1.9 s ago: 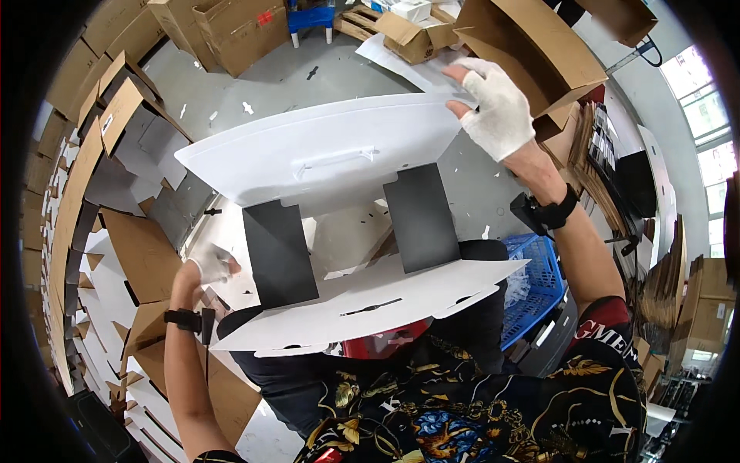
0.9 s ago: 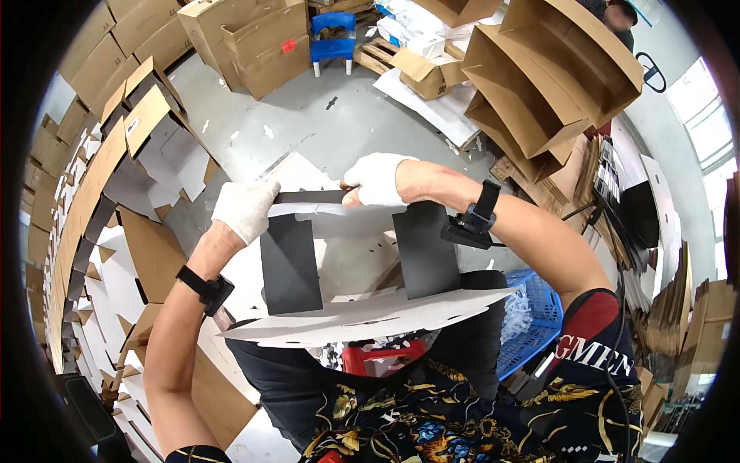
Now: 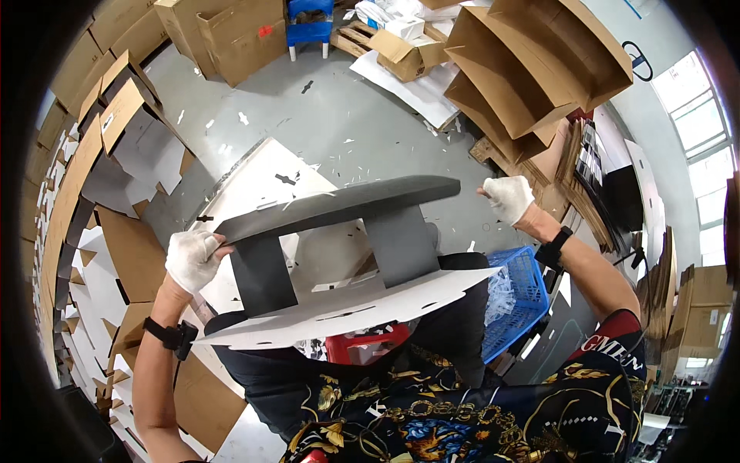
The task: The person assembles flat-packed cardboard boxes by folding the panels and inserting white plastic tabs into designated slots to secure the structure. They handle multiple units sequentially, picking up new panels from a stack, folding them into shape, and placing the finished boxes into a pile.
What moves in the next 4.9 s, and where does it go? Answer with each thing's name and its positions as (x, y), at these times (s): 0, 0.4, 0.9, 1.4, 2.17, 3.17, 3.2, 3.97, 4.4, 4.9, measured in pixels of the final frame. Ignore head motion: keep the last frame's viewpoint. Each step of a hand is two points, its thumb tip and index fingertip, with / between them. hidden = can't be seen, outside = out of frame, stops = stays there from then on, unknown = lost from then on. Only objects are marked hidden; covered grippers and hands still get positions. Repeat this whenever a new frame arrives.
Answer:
black cardboard box with white interior and plastic handle: (338, 255) (346, 260) (333, 266) (337, 274) (336, 271) (359, 275) (363, 274) (359, 271) (371, 255) (374, 245)
open brown cardboard carton: (575, 46) (575, 46) (575, 46) (575, 46) (575, 46) (575, 46) (575, 46) (575, 46) (575, 46) (413, 193)
left hand: (233, 252)/(223, 245) (254, 303)/(250, 277) (240, 314)/(230, 309) (261, 322)/(246, 305) (225, 355)/(225, 330) (298, 327)/(290, 326) (297, 327)/(291, 324) (271, 362)/(267, 356) (279, 346)/(274, 332) (278, 297)/(277, 287)
right hand: (481, 194)/(489, 195) (457, 231)/(447, 200) (450, 252)/(445, 245) (441, 259)/(439, 243) (477, 269)/(469, 257) (467, 246)/(466, 240) (465, 245)/(466, 242) (532, 224)/(531, 219) (475, 267)/(476, 276) (476, 250)/(465, 250)

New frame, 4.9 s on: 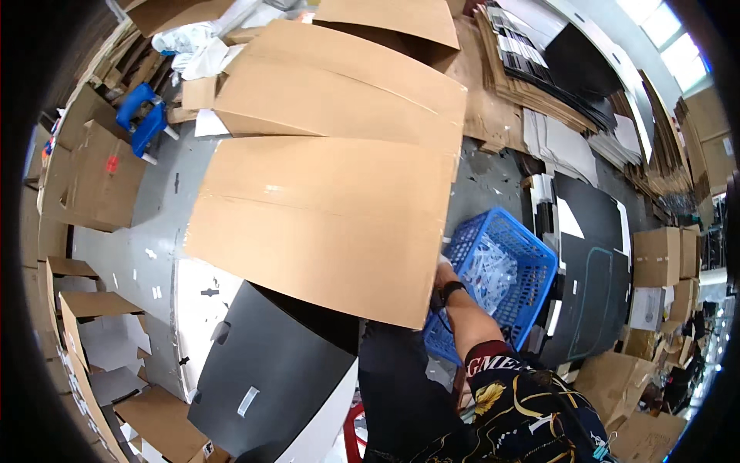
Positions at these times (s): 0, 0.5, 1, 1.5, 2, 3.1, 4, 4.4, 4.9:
black cardboard box with white interior and plastic handle: (275, 382) (258, 419) outside outside outside outside outside outside (262, 439)
open brown cardboard carton: (321, 226) (205, 218) (135, 268) (121, 369) (172, 429) (158, 419) stops
left hand: outside outside outside outside outside outside outside outside (226, 457)/(218, 453)
right hand: (425, 244)/(414, 248) (321, 241)/(312, 217) (112, 257)/(103, 244) (112, 406)/(104, 405) (156, 453)/(155, 455) (139, 457)/(131, 446) (280, 439)/(269, 440) (268, 426)/(250, 423) (231, 363)/(225, 360)

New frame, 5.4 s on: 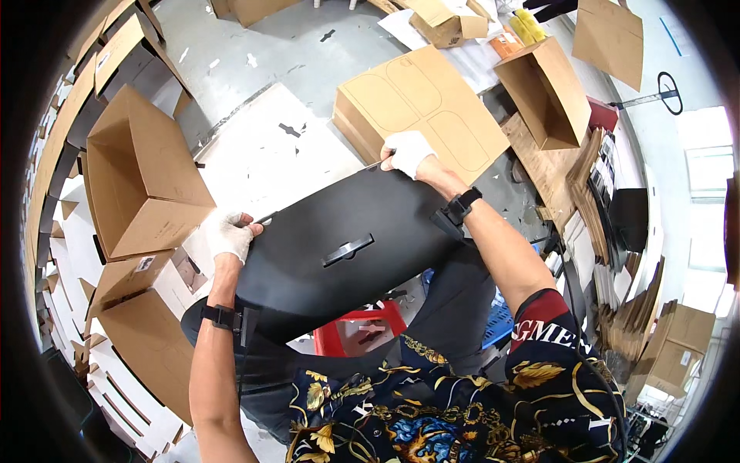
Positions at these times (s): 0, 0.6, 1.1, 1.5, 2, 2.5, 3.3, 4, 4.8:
black cardboard box with white interior and plastic handle: (347, 249) (338, 257) (339, 253) (339, 251) (341, 251) (343, 249) (339, 254) (327, 244) (329, 244)
left hand: (258, 230)/(249, 225) (253, 246)/(248, 240) (254, 231)/(251, 226) (254, 225)/(250, 222) (263, 223)/(255, 218) (282, 218)/(280, 212) (266, 257)/(255, 241) (264, 251)/(258, 243) (260, 250)/(257, 246)
right hand: (384, 167)/(387, 160) (383, 172)/(383, 166) (384, 167)/(385, 159) (386, 168)/(385, 159) (383, 164)/(383, 159) (378, 170)/(381, 163) (391, 187)/(391, 165) (395, 191)/(396, 172) (396, 193)/(396, 174)

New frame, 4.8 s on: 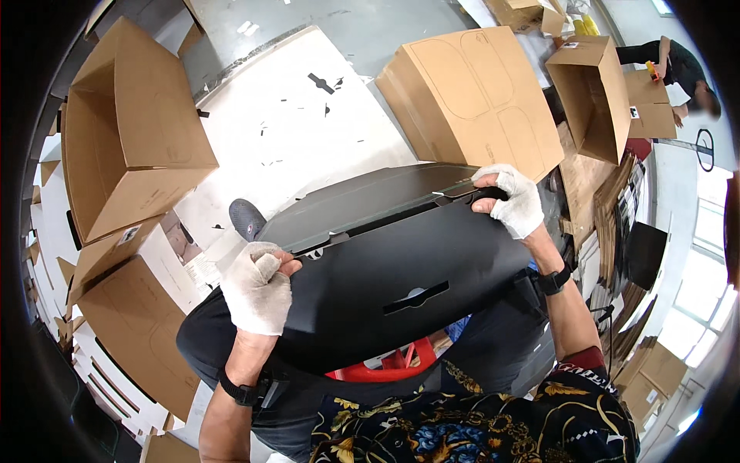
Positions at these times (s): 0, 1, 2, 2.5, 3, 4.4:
black cardboard box with white interior and plastic handle: (391, 269) (398, 266) (405, 265) (407, 266) (393, 278) (393, 274)
left hand: (290, 262)/(287, 260) (291, 258)/(287, 257) (298, 256)/(298, 241) (300, 254)/(300, 240) (306, 248)/(303, 236) (305, 224)/(304, 217)
right hand: (476, 211)/(482, 187) (475, 211)/(481, 187) (451, 217)/(446, 199) (447, 202)/(453, 187) (375, 219)/(367, 205) (321, 220)/(323, 214)

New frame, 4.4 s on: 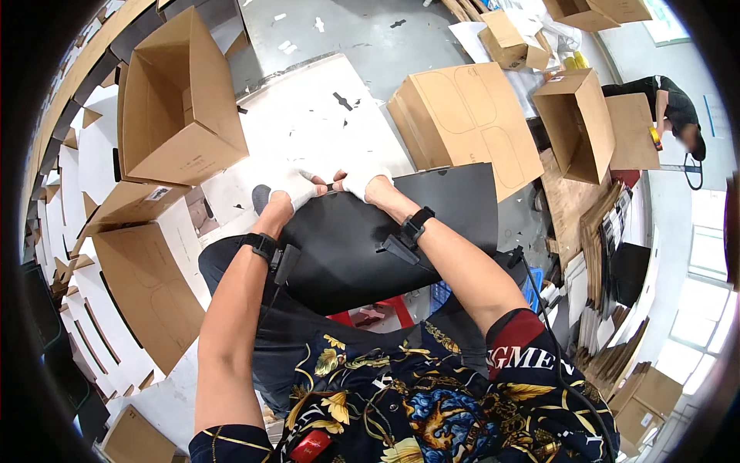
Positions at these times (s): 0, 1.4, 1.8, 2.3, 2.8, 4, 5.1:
black cardboard box with white interior and plastic handle: (387, 237) (397, 237) (402, 237) (401, 236) (399, 236) (395, 241) (371, 151)
left hand: (324, 189)/(324, 185) (432, 180)/(426, 172) (426, 180)/(420, 172) (420, 180)/(415, 175) (423, 179)/(422, 172) (422, 182)/(418, 172) (190, 141)/(167, 124)
right hand: (337, 185)/(339, 184) (445, 176)/(443, 167) (452, 180)/(456, 166) (455, 173)/(452, 170) (447, 172)/(445, 169) (441, 177)/(438, 172) (502, 161)/(505, 157)

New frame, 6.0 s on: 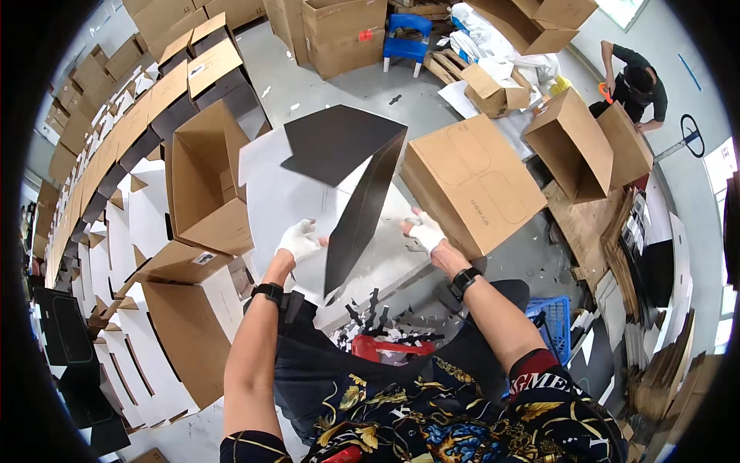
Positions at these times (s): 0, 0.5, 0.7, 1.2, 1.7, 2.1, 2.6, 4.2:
black cardboard box with white interior and plastic handle: (321, 197) (353, 151) (384, 135) (382, 132) (384, 170) (353, 165) (187, 74) (185, 149)
left hand: (338, 246)/(322, 215) (393, 249)/(390, 240) (374, 231)/(373, 229) (321, 187)/(308, 176) (347, 194)/(347, 194) (305, 126)/(306, 127) (157, 127)/(155, 119) (190, 191)/(180, 176)
right hand: (407, 222)/(419, 209) (373, 221)/(388, 206) (407, 212)/(411, 202) (404, 163)/(415, 162) (432, 209)/(432, 211) (432, 167)/(433, 173) (304, 109)/(306, 115) (443, 213)/(440, 213)

